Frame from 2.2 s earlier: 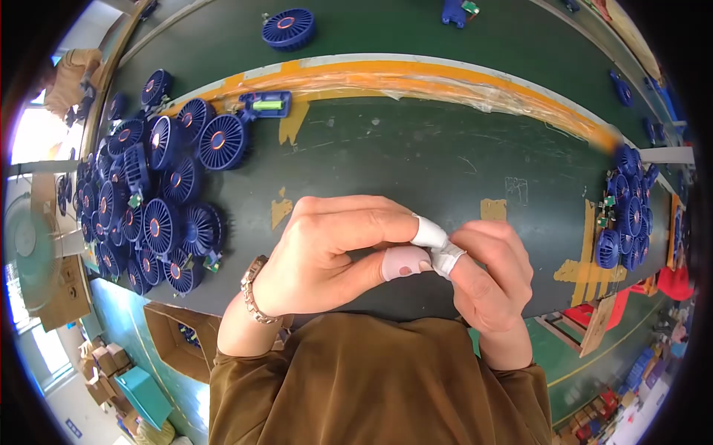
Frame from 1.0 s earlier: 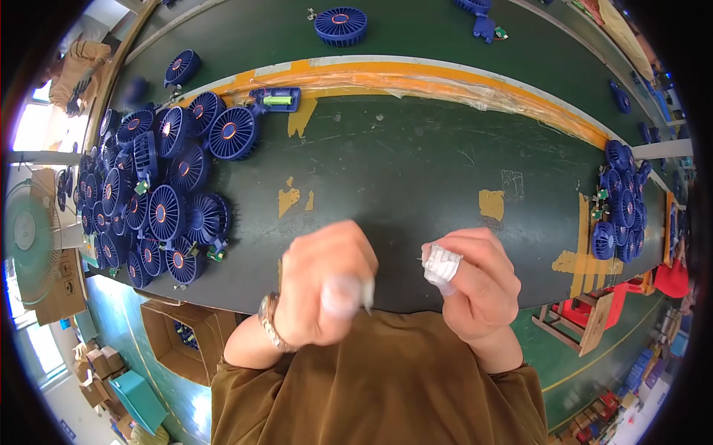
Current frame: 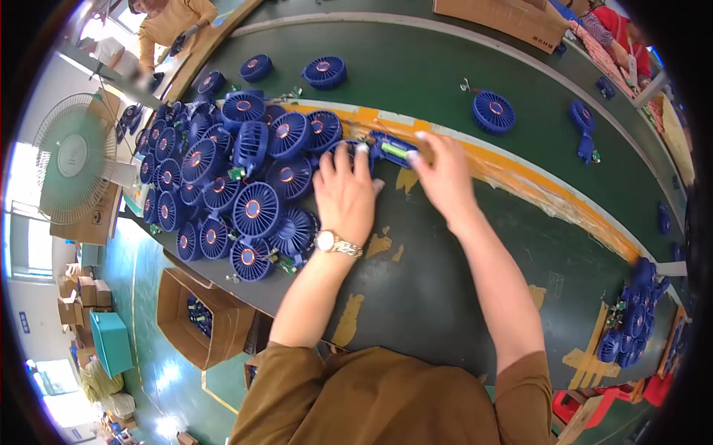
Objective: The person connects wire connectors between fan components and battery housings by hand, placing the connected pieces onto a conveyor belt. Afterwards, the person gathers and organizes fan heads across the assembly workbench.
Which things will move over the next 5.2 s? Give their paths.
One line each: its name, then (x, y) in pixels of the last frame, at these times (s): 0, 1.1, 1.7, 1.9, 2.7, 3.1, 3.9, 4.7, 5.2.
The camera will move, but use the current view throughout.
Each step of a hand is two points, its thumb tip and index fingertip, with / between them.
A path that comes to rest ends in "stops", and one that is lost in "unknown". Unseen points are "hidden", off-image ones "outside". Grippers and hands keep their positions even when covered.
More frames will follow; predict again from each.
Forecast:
blue battery housing: (393, 149) (491, 266) (527, 359) (528, 362) (529, 365) (521, 372) (637, 166) stops
blue fan head: (348, 156) (378, 219) (431, 295) (433, 296) (446, 297) (436, 315) (591, 130) stops
blue fan head: (494, 111) (494, 111) (494, 111) (494, 111) (494, 111) (494, 111) (573, 152) (534, 282) (534, 282)
blue fan head: (324, 72) (324, 72) (324, 72) (324, 72) (324, 72) (324, 72) (440, 77) (526, 246) (526, 246)
left hand: (375, 182)/(363, 148) (451, 234)/(455, 218) (494, 325)/(494, 306) (495, 327)/(495, 312) (487, 333)/(498, 319) (476, 350)/(482, 340) (462, 102)/(456, 73) (311, 165)/(298, 109) (424, 241)/(437, 198)
right hand: (415, 154)/(425, 134) (493, 246)/(494, 235) (510, 331)/(507, 320) (510, 332)/(510, 325) (508, 339)/(512, 333) (488, 350)/(495, 342) (562, 160)/(581, 142) (392, 260)/(410, 213) (481, 219)/(488, 200)

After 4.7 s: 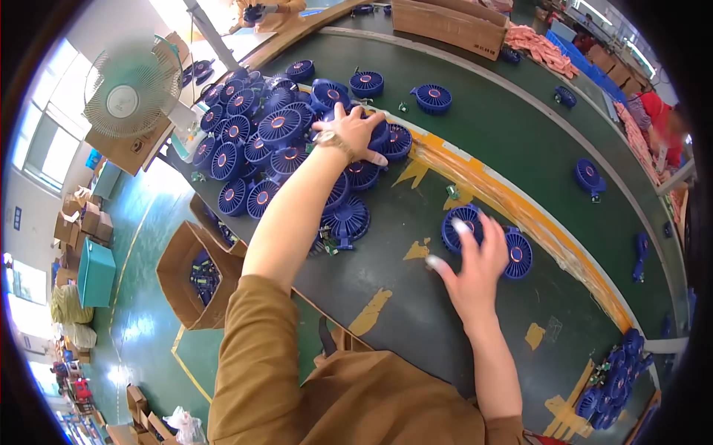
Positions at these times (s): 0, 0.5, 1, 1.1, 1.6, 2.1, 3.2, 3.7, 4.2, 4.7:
blue fan head: (515, 254) (515, 254) (515, 254) (515, 254) (515, 254) (596, 300) hidden hidden hidden hidden
blue fan head: (462, 228) (462, 228) (462, 228) (462, 228) (462, 228) (462, 228) (567, 316) (541, 312) hidden hidden
blue fan head: hidden (456, 223) (553, 276) stops
blue fan head: hidden (328, 191) (339, 185) (367, 188) (430, 214) stops
blue fan head: (346, 218) (346, 218) (355, 225) (378, 230) (441, 269) stops
blue fan head: hidden (432, 164) (432, 164) (432, 166) (495, 239) (510, 270) hidden hidden hidden hidden
left hand: (381, 165)/(384, 115) (457, 257)/(479, 222) (325, 199)/(310, 191) (352, 203)/(336, 195) (419, 201)/(408, 180) (545, 329)/(567, 297) (542, 327)/(557, 308) (525, 329)/(534, 311) (549, 378)/(562, 369) (554, 374)/(564, 362)
right hand: (434, 261)/(462, 223) (507, 252)/(516, 238) (382, 186)/(393, 163) (393, 195)/(397, 175) (469, 283)/(466, 266) (587, 298)/(597, 294) (503, 341)/(534, 332) (535, 358)/(552, 354) (644, 357)/(643, 367) (635, 334)/(642, 336)

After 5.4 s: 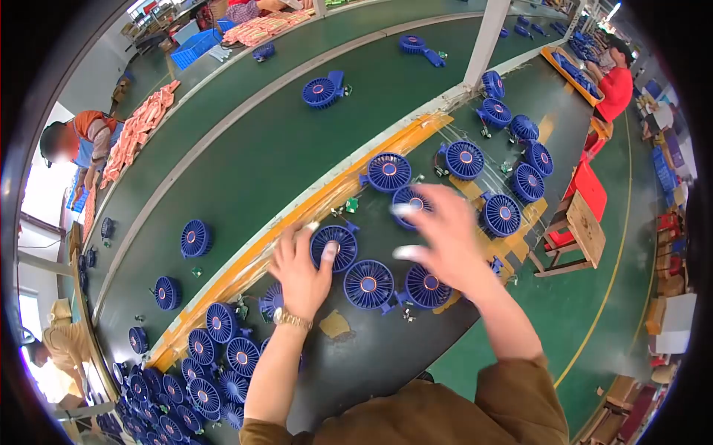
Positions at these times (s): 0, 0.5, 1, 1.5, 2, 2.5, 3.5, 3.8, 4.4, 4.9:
blue fan head: (195, 238) (195, 238) (215, 224) (226, 218) (298, 409) (267, 390) (237, 360) hidden hidden hidden
blue fan head: (428, 285) (425, 272) (407, 300) (407, 300) hidden hidden hidden hidden hidden hidden
blue fan head: (389, 172) (381, 186) (324, 228) (324, 228) (324, 228) (324, 228) hidden hidden hidden hidden
blue fan head: (412, 207) (355, 271) (355, 271) (355, 271) hidden hidden hidden hidden hidden hidden
blue fan head: (501, 215) (501, 215) (458, 208) (377, 243) hidden hidden hidden hidden hidden hidden
blue fan head: hidden hidden (250, 299) (250, 299) (250, 299) (250, 299) (250, 299) (250, 299) (250, 299) (320, 239)
blue fan head: hidden hidden hidden hidden hidden (278, 373) (315, 373) (300, 347) (377, 259) (464, 223)
left hand: (330, 248)/(307, 228) (423, 208)/(412, 191) (226, 209)/(205, 193) (221, 230)/(200, 206) (299, 428)/(285, 411) (265, 413)/(240, 400) (273, 384)/(267, 376) (234, 319)/(214, 307) (240, 328)/(217, 314) (358, 239)/(339, 218)
right hand: (401, 253)/(406, 212) (421, 261)/(445, 233) (440, 189)/(445, 166) (366, 233)/(366, 212) (333, 338)/(333, 310) (274, 394)/(257, 383) (307, 395)/(290, 372) (286, 366)/(277, 342) (367, 287)/(363, 257) (448, 243)/(460, 217)

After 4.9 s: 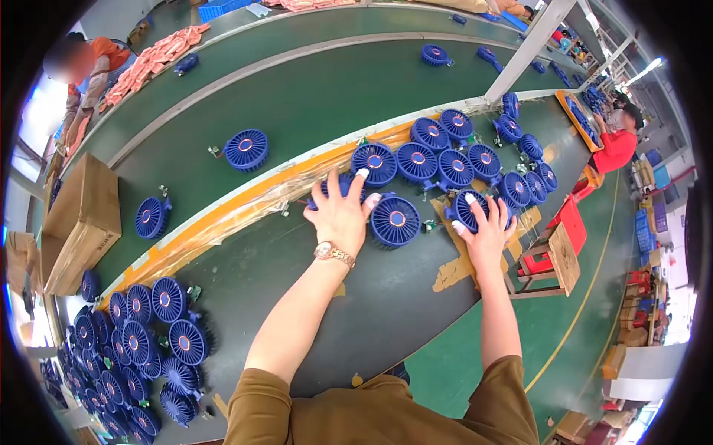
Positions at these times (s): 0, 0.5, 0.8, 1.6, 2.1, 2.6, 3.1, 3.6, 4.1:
blue fan head: (246, 149) (246, 149) (246, 149) (246, 149) (246, 149) (246, 149) (426, 118) (491, 122) (491, 122)
blue fan head: (332, 194) (444, 179) stops
blue fan head: (374, 164) (374, 164) (417, 144) (497, 115) (522, 130) (522, 130) (522, 130) (522, 130) hidden
blue fan head: (471, 211) (492, 186) stops
blue fan head: (394, 220) (394, 220) (458, 226) (473, 231) (528, 159) stops
blue fan head: (510, 106) (510, 106) (510, 106) (510, 106) (510, 106) (509, 107) (541, 141) (533, 131) (533, 131)
blue fan head: hidden (552, 173) (552, 173) (552, 173) (552, 173) (552, 173) (552, 173) (541, 163) (538, 157)
left hand: (374, 199)/(360, 175) (458, 183)/(451, 167) (431, 148)/(410, 127) (505, 137)/(496, 106) (487, 104)/(478, 89) (453, 79)/(446, 61) (473, 101)/(461, 73) (442, 129)/(419, 125) (451, 210)/(423, 196)
right hand: (455, 226)/(471, 204) (486, 192)/(511, 176) (436, 239)/(450, 216) (452, 245)/(469, 228) (514, 171)/(522, 148) (505, 110)/(510, 97) (540, 144)/(537, 130) (543, 160)/(545, 158) (544, 171)/(543, 176)

